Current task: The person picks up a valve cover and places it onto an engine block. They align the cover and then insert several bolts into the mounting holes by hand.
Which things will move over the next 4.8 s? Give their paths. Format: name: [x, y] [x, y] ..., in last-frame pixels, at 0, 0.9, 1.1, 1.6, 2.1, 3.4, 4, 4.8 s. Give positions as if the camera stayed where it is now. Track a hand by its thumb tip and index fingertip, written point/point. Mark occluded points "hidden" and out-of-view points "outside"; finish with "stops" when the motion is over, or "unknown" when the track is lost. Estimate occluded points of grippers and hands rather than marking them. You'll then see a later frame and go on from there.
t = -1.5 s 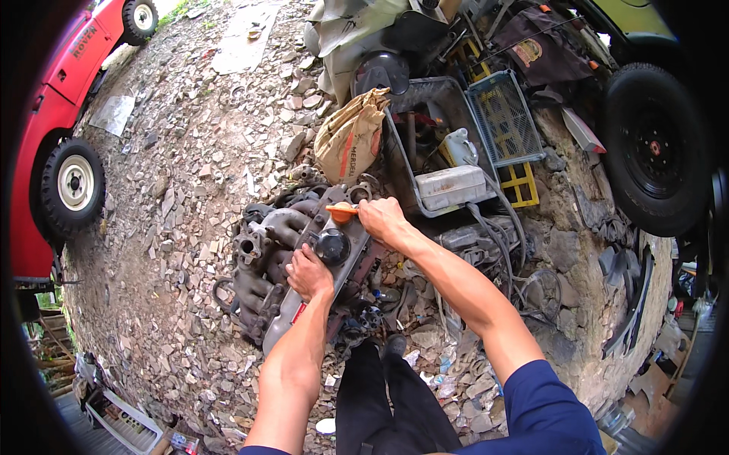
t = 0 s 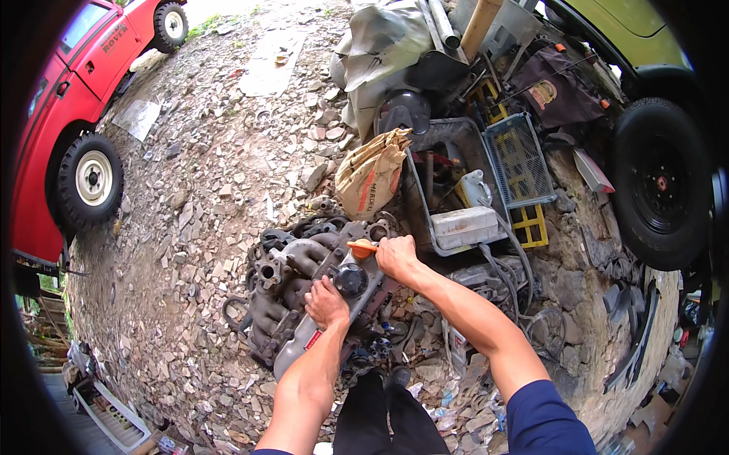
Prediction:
round black sealing washer: hidden hidden hidden hidden hidden [333, 451] [294, 393] [279, 394]
left hand: [326, 278]/[323, 287] [325, 277]/[322, 286] [326, 277]/[323, 287] [327, 275]/[324, 284] [331, 314]/[338, 317] [306, 442]/[319, 443] [242, 436]/[255, 442] [244, 444]/[250, 442]
right hand: [380, 249]/[390, 254] [379, 249]/[385, 251] [378, 249]/[387, 247] [382, 244]/[386, 244] [374, 275]/[385, 277] [337, 416]/[332, 412] [309, 376]/[310, 362] [304, 382]/[303, 363]

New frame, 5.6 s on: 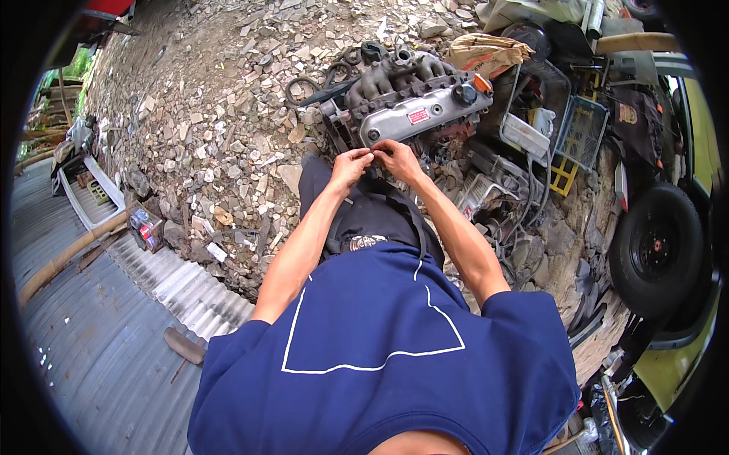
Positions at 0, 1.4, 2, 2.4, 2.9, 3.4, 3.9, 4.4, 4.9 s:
small dark cap nut: [372, 151] [372, 134] [374, 131] hidden hidden hidden [371, 135] stops
left hand: [373, 155]/[370, 151] [373, 155]/[372, 138] [359, 123]/[375, 137] [349, 122]/[382, 134] [348, 123]/[383, 131] [348, 122]/[383, 132] [345, 125]/[379, 135] stops
right hand: [376, 152]/[376, 148] [376, 139]/[380, 138] [378, 136]/[380, 137] [377, 139]/[381, 135] [377, 143]/[380, 143] [378, 143]/[382, 144] [373, 135]/[382, 142] [378, 139]/[381, 138] [377, 142]/[385, 143]

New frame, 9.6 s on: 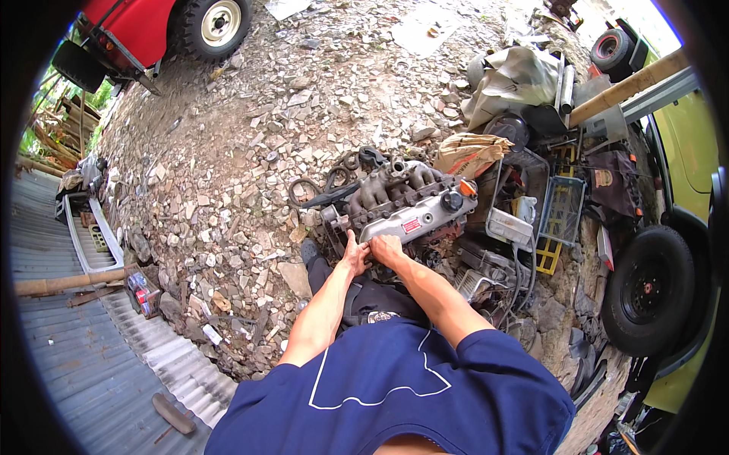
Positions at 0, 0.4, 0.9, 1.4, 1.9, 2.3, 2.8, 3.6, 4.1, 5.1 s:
left hand: [349, 228]/[375, 241] [346, 228]/[374, 242] [349, 227]/[378, 241] [348, 227]/[374, 241] [352, 227]/[376, 240] [352, 227]/[376, 241] [348, 229]/[368, 242] [345, 232]/[365, 245] [344, 233]/[362, 246] [348, 226]/[349, 244]
right hand: [373, 249]/[377, 246] [372, 248]/[375, 248] [371, 248]/[377, 247] [371, 247]/[375, 246] [372, 244]/[376, 247] [371, 244]/[376, 247] [369, 245]/[375, 248] [368, 245]/[374, 245] [365, 249]/[372, 250] [363, 255]/[365, 257]

